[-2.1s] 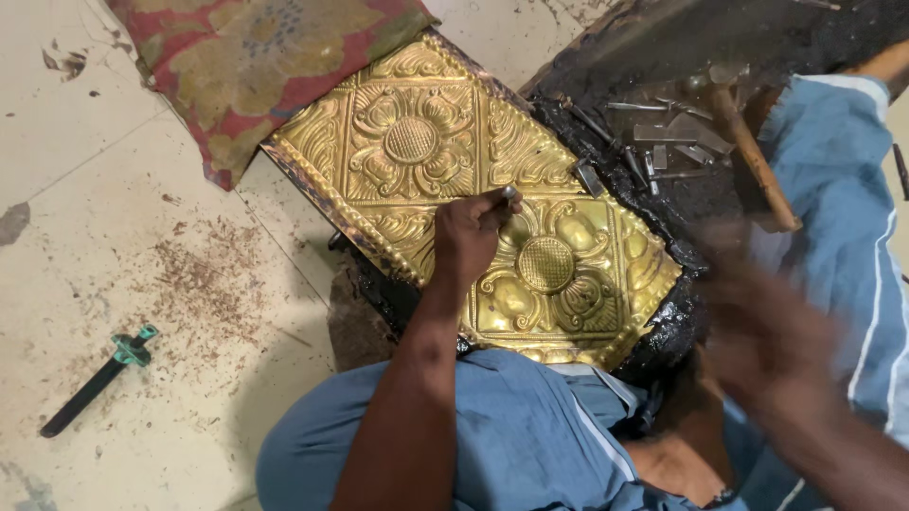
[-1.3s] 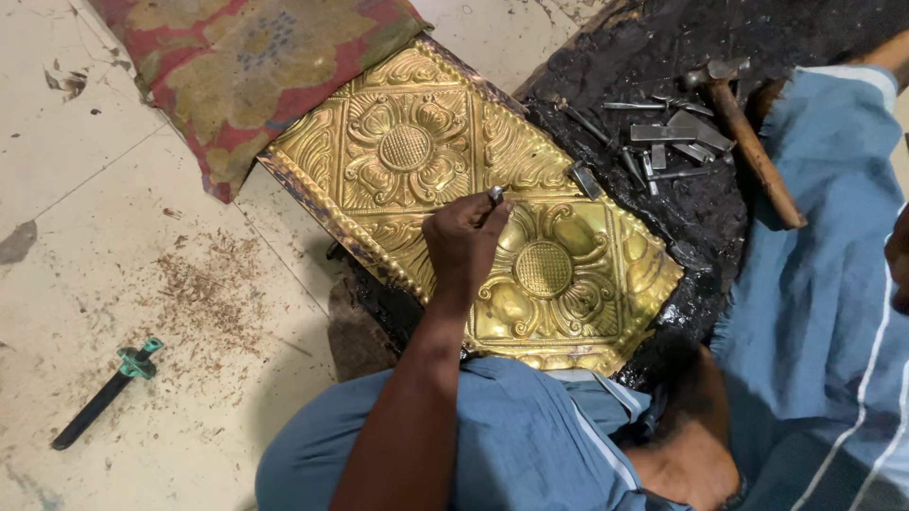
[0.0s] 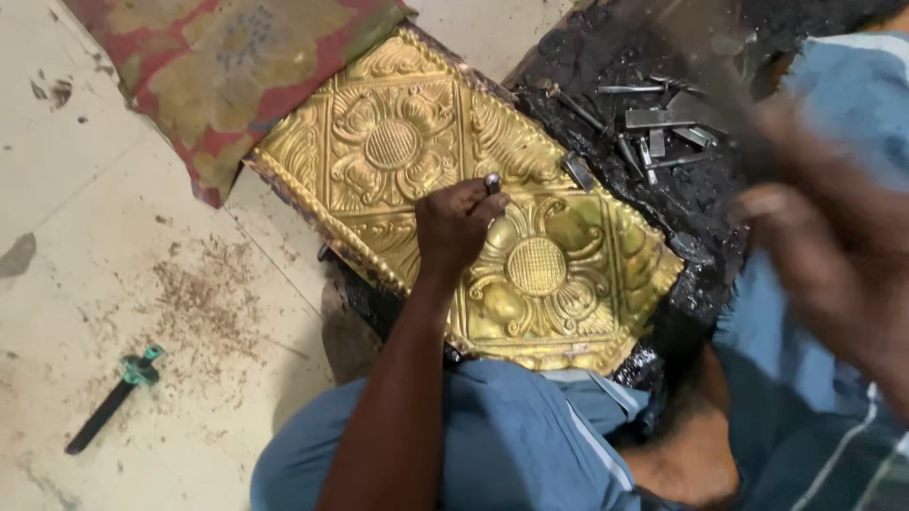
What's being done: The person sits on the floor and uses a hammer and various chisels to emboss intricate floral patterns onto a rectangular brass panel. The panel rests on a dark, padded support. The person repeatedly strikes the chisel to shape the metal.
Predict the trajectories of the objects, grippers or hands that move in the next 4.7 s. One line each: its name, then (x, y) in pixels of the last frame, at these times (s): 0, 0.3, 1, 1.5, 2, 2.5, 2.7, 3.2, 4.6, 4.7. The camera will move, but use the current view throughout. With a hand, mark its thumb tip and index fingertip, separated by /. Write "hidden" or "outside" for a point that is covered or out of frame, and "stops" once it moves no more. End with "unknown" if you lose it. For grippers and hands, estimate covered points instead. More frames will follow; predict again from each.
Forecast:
hammer with dark wooden handle: (731, 99) (635, 173) (734, 185) hidden hidden hidden (774, 187) (672, 251) (701, 226) (672, 231)
short flat steel chisel: (491, 187) (494, 187) (499, 186) (512, 181) (510, 188) (522, 191) (524, 192) (530, 209) (515, 202) (518, 205)
left hand: (502, 197)/(498, 198) (505, 192)/(502, 190) (498, 194)/(497, 178) (504, 194)/(508, 179) (505, 191)/(512, 189) (519, 188)/(515, 185) (522, 196)/(504, 197) (511, 186)/(528, 203) (523, 212)/(515, 204) (514, 212)/(529, 208)
right hand: (760, 210)/(749, 178) (707, 244)/(698, 196) (723, 284)/(756, 213) (787, 270)/(729, 279) (794, 278)/(765, 252) (717, 310)/(702, 301) (744, 313)/(736, 274) (693, 335)/(715, 286) (700, 293)/(716, 248) (694, 292)/(709, 244)

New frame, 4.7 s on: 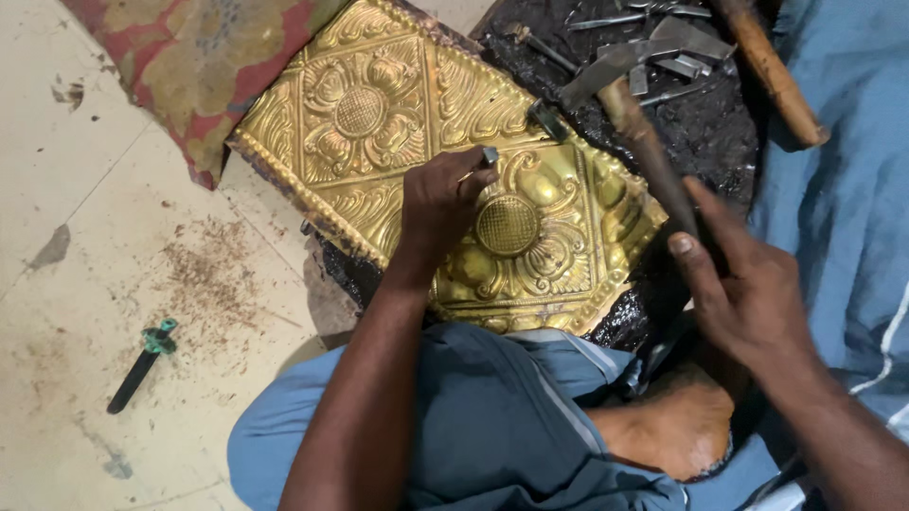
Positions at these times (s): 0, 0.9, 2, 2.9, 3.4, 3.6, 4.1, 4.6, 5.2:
hammer with dark wooden handle: (658, 173) (748, 191) (626, 224) (710, 171) (857, 240) (618, 213) (830, 184) (792, 170) (730, 198)
short flat steel chisel: (486, 159) (494, 176) (497, 179) (491, 180) (497, 187) (484, 192) (497, 189) (486, 186) (494, 171)
left hand: (484, 166)/(497, 160) (491, 186)/(487, 177) (494, 186)/(494, 180) (489, 184)/(490, 173) (489, 195)/(491, 184) (492, 187)/(489, 177) (494, 192)/(494, 181) (493, 182)/(490, 177) (390, 140)/(398, 135)
right hand: (684, 242)/(703, 184) (703, 243)/(727, 195) (677, 266)/(679, 244) (716, 244)/(745, 198) (721, 248)/(721, 224) (655, 255)/(665, 211) (726, 244)/(760, 193) (768, 243)/(817, 194) (751, 274)/(746, 233)

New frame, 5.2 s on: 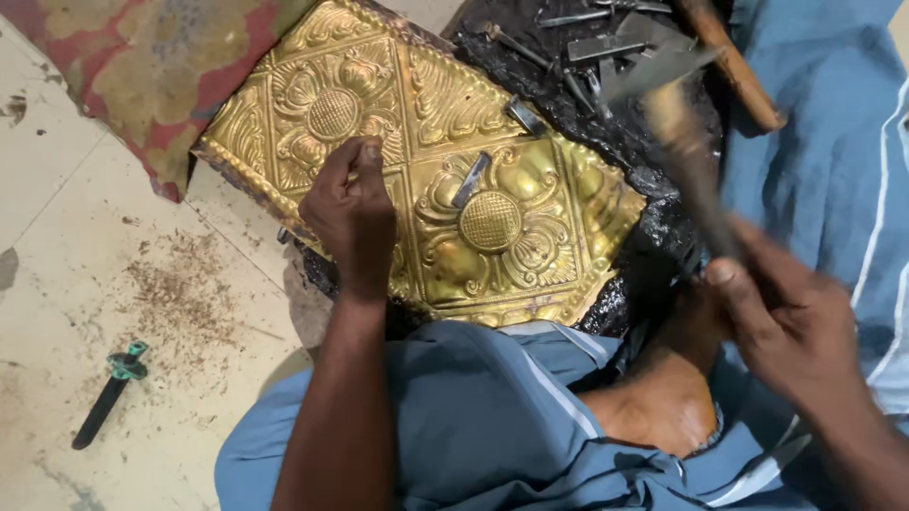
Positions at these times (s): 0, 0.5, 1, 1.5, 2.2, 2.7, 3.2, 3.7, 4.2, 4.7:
hammer with dark wooden handle: (700, 199) (622, 245) (645, 273) (645, 273) (645, 273) (656, 282) (705, 267) (661, 202) (605, 212) (581, 222)
short flat steel chisel: (472, 179) (472, 179) (564, 84) hidden hidden hidden hidden hidden hidden hidden
wide flat steel chisel: hidden hidden hidden hidden (553, 82) (449, 184) (437, 155) (470, 165) (474, 163) (470, 170)
left hand: (364, 153)/(372, 148) (294, 139)/(298, 128) (294, 121)/(301, 112) (329, 122)/(333, 114) (439, 156)/(450, 139) (459, 185)/(460, 169) (443, 171)/(442, 147) (466, 169)/(475, 159) (461, 170)/(477, 166) (465, 157)/(474, 165)
right hand: (726, 272)/(718, 231) (587, 273)/(586, 215) (559, 134)/(541, 118) (641, 37)/outside (561, 78)/(562, 105) (569, 234)/(574, 188) (694, 332)/(695, 288) (658, 295)/(670, 241) (604, 285)/(620, 215) (625, 288)/(621, 233)

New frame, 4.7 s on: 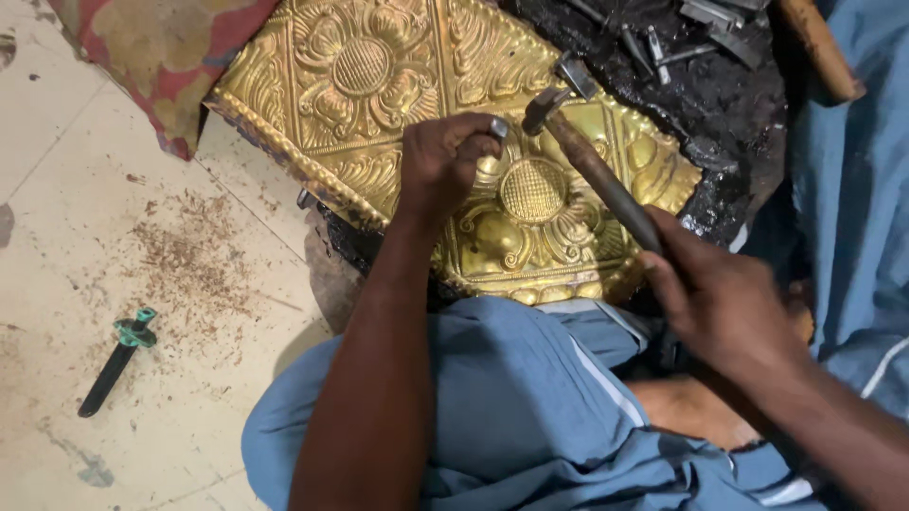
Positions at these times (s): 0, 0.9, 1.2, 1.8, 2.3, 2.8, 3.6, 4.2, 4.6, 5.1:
hammer with dark wooden handle: (611, 192) (799, 172) (757, 178) (627, 213) (613, 222) (667, 168) (759, 167) (618, 209) (686, 204) (704, 167)
wide flat steel chisel: (497, 132) (507, 144) (516, 144) (512, 155) (507, 165) (492, 123) (506, 141) (516, 151) (524, 141) (492, 118)
left hand: (492, 118)/(502, 126) (492, 143)/(500, 141) (499, 151)/(511, 147) (503, 167)/(512, 160) (493, 166)/(507, 157) (484, 132)/(486, 122) (492, 133)/(497, 134) (492, 138)/(512, 137) (497, 150)/(512, 145) (480, 122)/(488, 123)
right hand: (663, 261)/(661, 203) (726, 229)/(735, 181) (733, 220)/(743, 174) (672, 267)/(675, 216) (658, 276)/(653, 225) (695, 251)/(705, 208) (712, 233)/(732, 187) (669, 258)/(675, 213) (674, 245)/(682, 202) (718, 225)/(740, 172)

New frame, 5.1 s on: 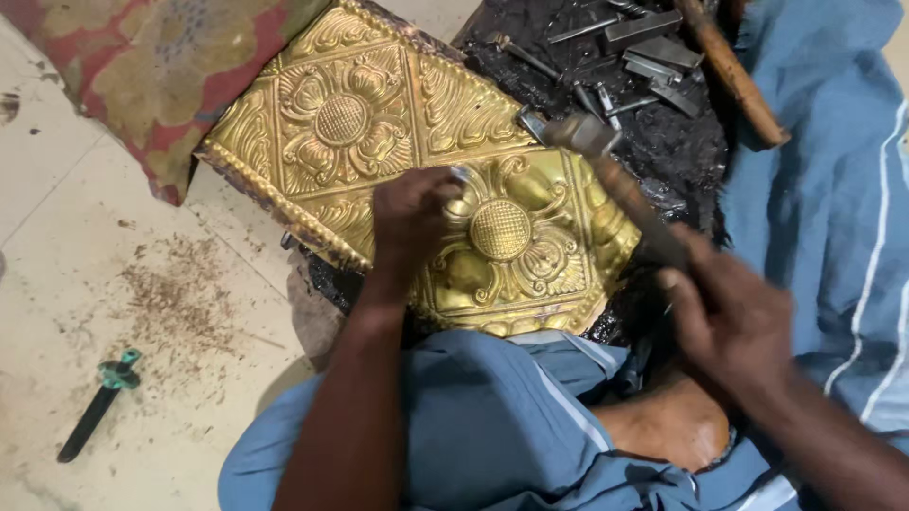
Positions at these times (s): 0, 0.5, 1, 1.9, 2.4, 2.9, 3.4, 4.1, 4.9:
hammer with dark wooden handle: (646, 220) (689, 221) (689, 221) (683, 212) (680, 207) (726, 181) (627, 223) (569, 236) (594, 255)
wide flat steel chisel: (459, 177) (363, 166) (368, 166) (383, 181) stops
narrow steel chisel: hidden hidden hidden (525, 149) (431, 176) (423, 174) (466, 187) (459, 188) (473, 198)
left hand: (448, 181)/(455, 182) (354, 165)/(353, 159) (368, 165)/(354, 141) (525, 216)/(494, 159) (443, 198)/(447, 178) (434, 191)/(433, 172) (458, 197)/(451, 186) (453, 199)/(453, 198) (457, 206)/(461, 205)
right hand: (660, 272)/(672, 225) (711, 165)/(717, 143) (623, 83)/(625, 65) (536, 142)/(557, 149) (671, 222)/(687, 179) (734, 268)/(742, 247) (649, 319)/(655, 271) (619, 315)/(616, 268) (606, 333)/(621, 284)

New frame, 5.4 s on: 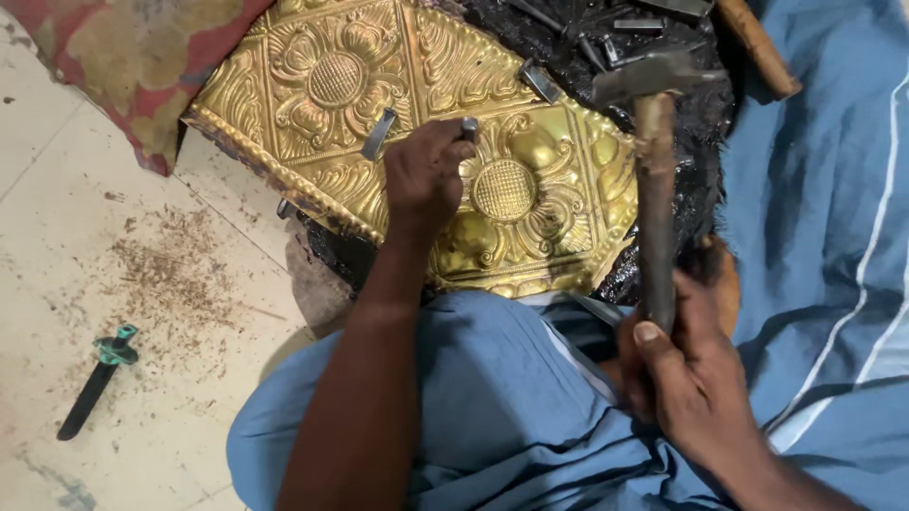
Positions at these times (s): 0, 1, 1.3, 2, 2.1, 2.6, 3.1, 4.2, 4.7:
hammer with dark wooden handle: (656, 220) (606, 224) (624, 217) (571, 227) (631, 212) (598, 233) (644, 217) (615, 196) (561, 198)
narrow steel chisel: (469, 131) (487, 131) (492, 135) (488, 144) (495, 133) (494, 157) (452, 121) (469, 135) (464, 142)
left hand: (443, 144)/(467, 139) (468, 152)/(476, 136) (467, 149)/(479, 133) (462, 124)/(489, 130) (459, 140)/(481, 129) (466, 154)/(489, 143) (425, 128)/(442, 123) (448, 151)/(462, 139) (456, 157)/(459, 139)
right hand: (645, 322)/(647, 269) (588, 304)/(599, 232) (609, 307)/(627, 239) (582, 303)/(585, 254) (615, 294)/(631, 240) (598, 303)/(608, 250) (633, 303)/(650, 244) (639, 286)/(646, 235) (620, 287)/(620, 235)

